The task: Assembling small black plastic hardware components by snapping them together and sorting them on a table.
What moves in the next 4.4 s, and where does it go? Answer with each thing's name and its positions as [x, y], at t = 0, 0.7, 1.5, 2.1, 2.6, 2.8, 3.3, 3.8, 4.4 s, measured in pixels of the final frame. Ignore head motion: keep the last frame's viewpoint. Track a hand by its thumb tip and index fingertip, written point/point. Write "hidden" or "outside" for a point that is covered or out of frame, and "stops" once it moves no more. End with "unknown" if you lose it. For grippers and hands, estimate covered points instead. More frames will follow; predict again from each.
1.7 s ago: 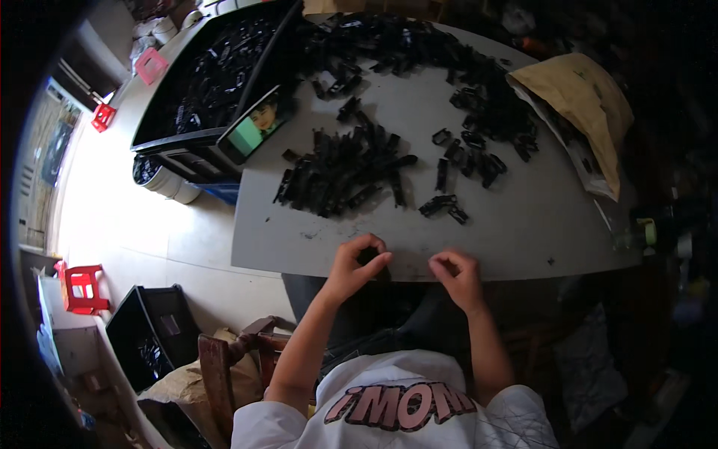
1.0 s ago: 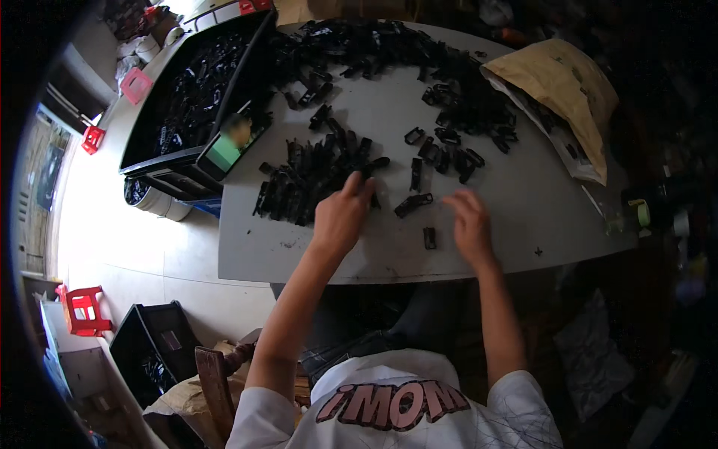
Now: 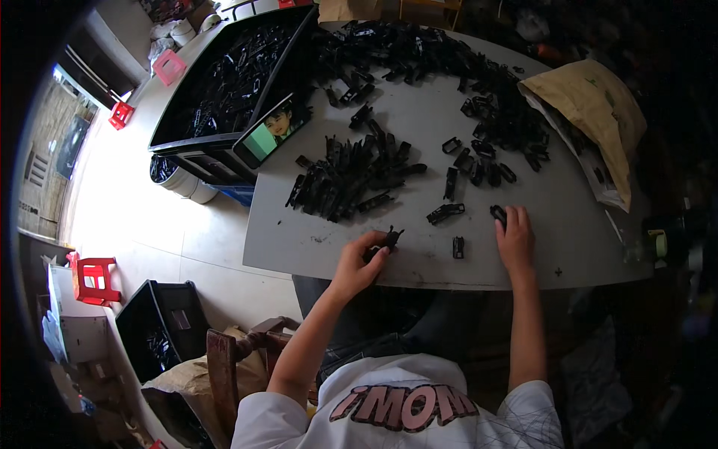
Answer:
long black plastic lever: [385, 242] [400, 254] [399, 256] [400, 260] [393, 263] [395, 269] [401, 292] hidden hidden
small black plastic clip: [458, 247] [454, 246] [437, 257] [428, 260] hidden hidden hidden hidden hidden
oval black plastic cover: [499, 216] [490, 240] [461, 248] [437, 258] [412, 263] [416, 273] hidden hidden hidden
long black plastic lever: [375, 202] [375, 202] [375, 202] [375, 202] [375, 202] [375, 202] [375, 202] [386, 208] [396, 240]
small black plastic clip: [452, 209] [452, 209] [452, 209] [452, 209] [452, 209] [452, 209] [452, 209] [462, 240] [462, 242]
left hand: [386, 249]/[391, 242] [387, 255]/[395, 245] [391, 265]/[398, 249] [393, 268]/[400, 252] [401, 270]/[403, 252] [404, 275]/[408, 253] [407, 298]/[413, 282] [371, 223]/[378, 204] [383, 247]/[391, 234]
right hand: [502, 219]/[507, 208] [451, 258]/[459, 242] [464, 254]/[471, 238] [437, 262]/[446, 252] [416, 275]/[415, 260] [415, 281]/[418, 265] [451, 249]/[455, 236] [465, 244]/[471, 235] [475, 171]/[481, 176]

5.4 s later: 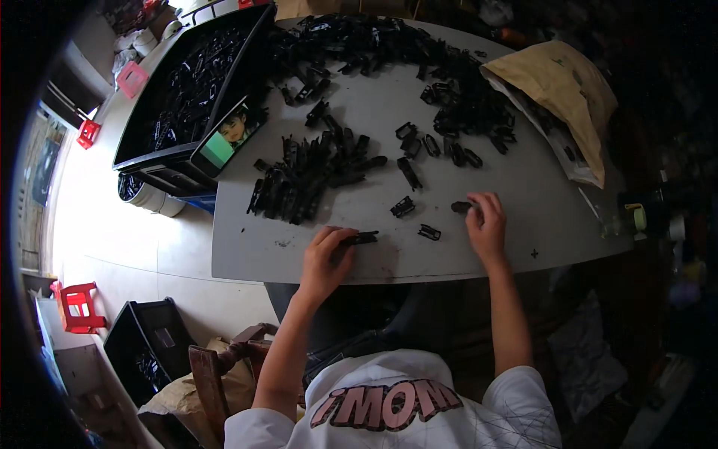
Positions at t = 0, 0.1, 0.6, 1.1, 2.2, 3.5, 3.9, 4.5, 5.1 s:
long black plastic lever: [359, 238] [361, 239] [361, 243] [362, 249] [374, 250] hidden hidden hidden hidden
small black plastic clip: [403, 207] [403, 207] [403, 207] [403, 207] [403, 207] [405, 207] [419, 228] stops
oval black plastic cover: [462, 207] [459, 203] [444, 209] [432, 235] [417, 227] hidden hidden hidden hidden
small black plastic clip: hidden hidden hidden hidden hidden [347, 235] [400, 194] [394, 208] [387, 221]
oval black plastic cover: [431, 146] [431, 146] [431, 146] [431, 146] [431, 146] [431, 146] [431, 146] [430, 146] [445, 193]
left hand: [348, 249]/[353, 232] [349, 249]/[354, 231] [353, 255]/[355, 236] [359, 258]/[361, 241] [369, 260]/[370, 243] [352, 230]/[359, 230] [397, 206]/[393, 185] [386, 206]/[383, 196] [361, 213]/[367, 193]
right hand: [474, 211]/[469, 198] [473, 206]/[469, 197] [446, 217]/[449, 202] [429, 240]/[432, 224] [420, 240]/[425, 217] [403, 219]/[418, 200] [423, 238]/[424, 211] [424, 153]/[433, 150] [448, 199]/[447, 184]

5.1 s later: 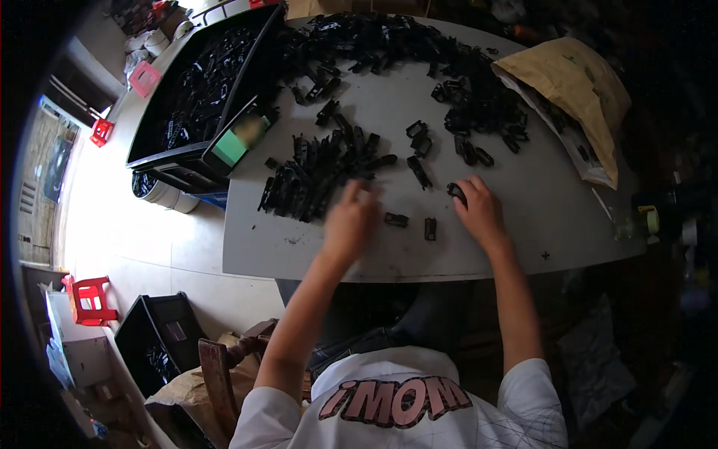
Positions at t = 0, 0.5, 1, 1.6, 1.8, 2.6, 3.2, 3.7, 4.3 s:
oval black plastic cover: [455, 192] [439, 229] [435, 230] [453, 236] [433, 237] [406, 271] hidden hidden hidden
long black plastic lever: hidden hidden hidden [378, 189] [371, 223] [382, 269] hidden hidden hidden
long black plastic lever: [385, 161] [385, 161] [385, 161] [385, 161] [385, 161] [385, 161] [388, 160] [394, 155] [347, 235]
oval black plastic cover: [423, 147] [423, 147] [423, 147] [423, 147] [423, 147] [423, 147] [435, 162] [452, 210] [455, 210]
left hand: [372, 211]/[378, 191] [334, 187]/[337, 168] [347, 185]/[347, 169] [359, 201]/[363, 185] [366, 232]/[369, 215] [391, 271]/[395, 249] [378, 181]/[383, 170] [393, 165]/[389, 159] [347, 228]/[345, 214]
right hand: [459, 198]/[458, 183] [431, 232]/[446, 231] [430, 233]/[446, 229] [452, 240]/[463, 229] [433, 246]/[440, 228] [408, 284]/[415, 270] [437, 169]/[437, 153] [447, 220]/[455, 204] [408, 231]/[413, 219]

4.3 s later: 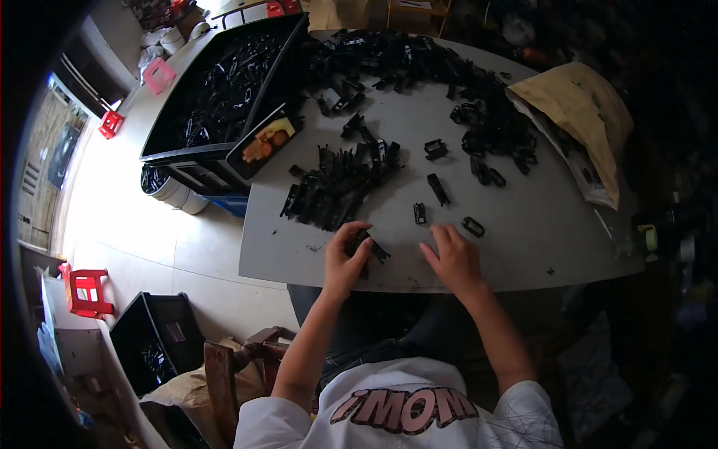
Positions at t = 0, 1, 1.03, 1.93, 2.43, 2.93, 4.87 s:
small black plastic clip: [420, 213] [438, 240] [438, 239] hidden hidden hidden hidden
long black plastic lever: [370, 246] [384, 252] [384, 252] [381, 254] [384, 255] [385, 275] hidden
oval black plastic cover: [472, 227] [446, 240] [447, 240] [408, 257] [398, 255] [404, 279] hidden
left hand: [370, 239]/[369, 225] [384, 254]/[384, 236] [384, 254]/[384, 237] [390, 254]/[391, 242] [393, 255]/[392, 243] [392, 281]/[393, 266] [389, 197]/[392, 167]
right hand: [427, 245]/[433, 233] [444, 249]/[451, 234] [443, 249]/[450, 234] [409, 266]/[409, 250] [401, 268]/[403, 252] [421, 242]/[424, 238] [476, 178]/[482, 170]

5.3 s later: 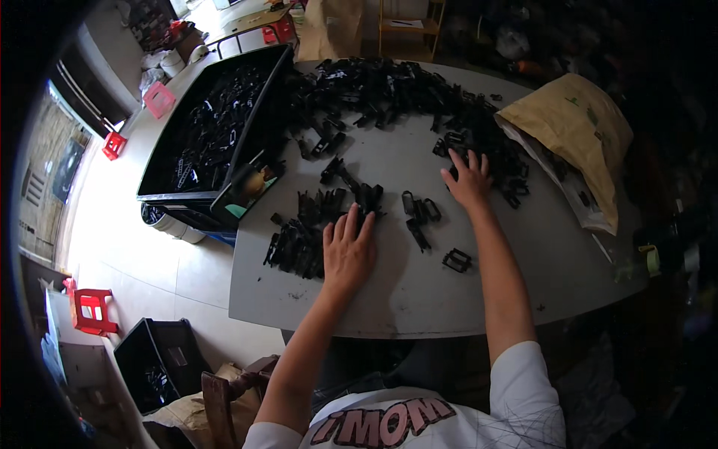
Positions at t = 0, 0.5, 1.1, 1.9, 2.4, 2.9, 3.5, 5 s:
bunch of black plastic parts: [462, 159] [419, 244] [433, 241] [442, 239] stops
oval black plastic cover: hidden hidden hidden hidden hidden [450, 294] [445, 298] [409, 307]
left hand: [368, 242]/[370, 212] [367, 241]/[367, 213] [400, 285]/[412, 273] [404, 259]/[408, 248] [369, 262]/[377, 255] [390, 250]/[396, 242] [383, 300]/[389, 282] [322, 280]/[325, 269]
right hand: [449, 172]/[455, 158] [432, 243]/[416, 234] [424, 259]/[425, 246] [437, 263]/[438, 247] [428, 306]/[430, 297] [445, 303]/[453, 287] [449, 318]/[437, 303] [415, 316]/[414, 299]

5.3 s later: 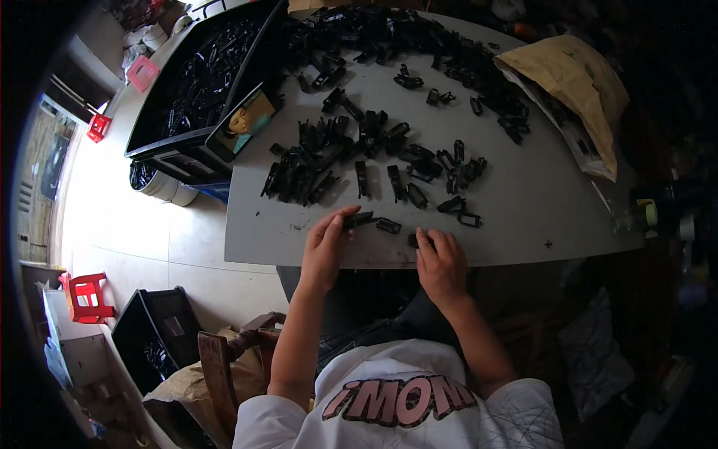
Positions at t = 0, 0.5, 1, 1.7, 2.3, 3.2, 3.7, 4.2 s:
long black plastic lever: [357, 219] [384, 257] [385, 267] hidden hidden hidden hidden hidden
oval black plastic cover: [416, 240] [410, 260] [405, 272] hidden hidden hidden hidden hidden
long black plastic lever: [362, 177] [362, 177] [362, 177] [361, 173] [351, 235] [364, 243] [358, 247] hidden
oval black plastic cover: [469, 220] [469, 220] [469, 220] [458, 233] [400, 231] [383, 245] hidden hidden
left hand: [340, 218]/[352, 205] [377, 266]/[380, 245] [384, 267]/[383, 251] [361, 175]/[352, 155] [342, 243]/[340, 223] [369, 247]/[366, 228] [371, 236]/[365, 241] [383, 221]/[388, 211]
right hand: [422, 252]/[421, 230] [409, 263]/[408, 242] [405, 282]/[408, 265] [452, 236]/[455, 217] [396, 239]/[398, 220] [383, 257]/[385, 240] [444, 195]/[448, 192] [448, 225]/[454, 219]

